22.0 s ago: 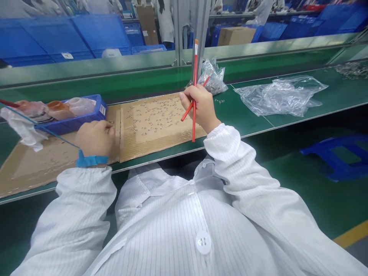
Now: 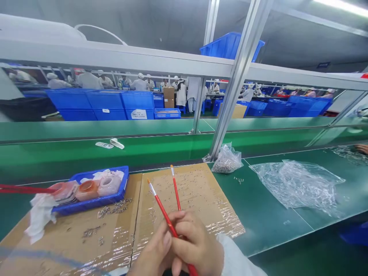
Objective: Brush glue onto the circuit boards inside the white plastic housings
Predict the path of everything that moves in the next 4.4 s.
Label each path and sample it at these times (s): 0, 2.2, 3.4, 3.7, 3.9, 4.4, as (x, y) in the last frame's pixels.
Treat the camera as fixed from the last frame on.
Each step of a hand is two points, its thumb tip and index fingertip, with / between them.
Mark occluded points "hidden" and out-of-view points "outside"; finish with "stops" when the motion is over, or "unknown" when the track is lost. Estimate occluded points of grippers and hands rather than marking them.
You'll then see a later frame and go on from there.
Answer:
pair of red-handled brushes: (174, 220) (177, 224) (209, 169) (209, 170) (210, 171) (217, 178)
white two-part plastic housing with circuit board: (110, 144) (110, 144) (110, 144) (167, 132) (165, 132) (177, 128)
left hand: (172, 231)/(186, 216) (175, 187)/(191, 203) (170, 147)/(170, 144) (169, 147)/(168, 143) (165, 142)/(163, 139) (160, 128)/(160, 129)
right hand: (168, 265)/(164, 245) (252, 273)/(243, 255) (205, 183)/(202, 181) (205, 182)/(201, 181) (205, 184)/(201, 183) (209, 186)/(205, 185)

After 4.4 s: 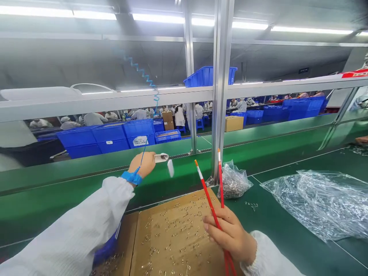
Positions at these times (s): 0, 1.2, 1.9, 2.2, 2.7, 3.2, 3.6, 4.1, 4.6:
pair of red-handled brushes: (219, 215) (201, 219) (232, 225) (234, 234) (222, 233) (231, 239) (209, 241) (193, 241) (189, 238)
white two-part plastic housing with circuit board: (164, 161) (176, 215) (155, 189) (163, 194) (168, 196) (171, 197) (174, 200) (170, 202) (171, 206)
left hand: (154, 157)/(155, 158) (176, 234)/(179, 210) (153, 192)/(150, 184) (158, 196)/(156, 186) (161, 198)/(161, 189) (164, 199)/(162, 190) (167, 204)/(165, 196) (162, 205)/(160, 201) (165, 210)/(163, 207)
right hand: (210, 229)/(205, 228) (187, 216)/(182, 213) (223, 227)/(215, 222) (220, 237)/(219, 235) (212, 233)/(213, 238) (217, 228)/(214, 225) (194, 228)/(191, 226) (179, 226)/(178, 227) (178, 224)/(176, 227)

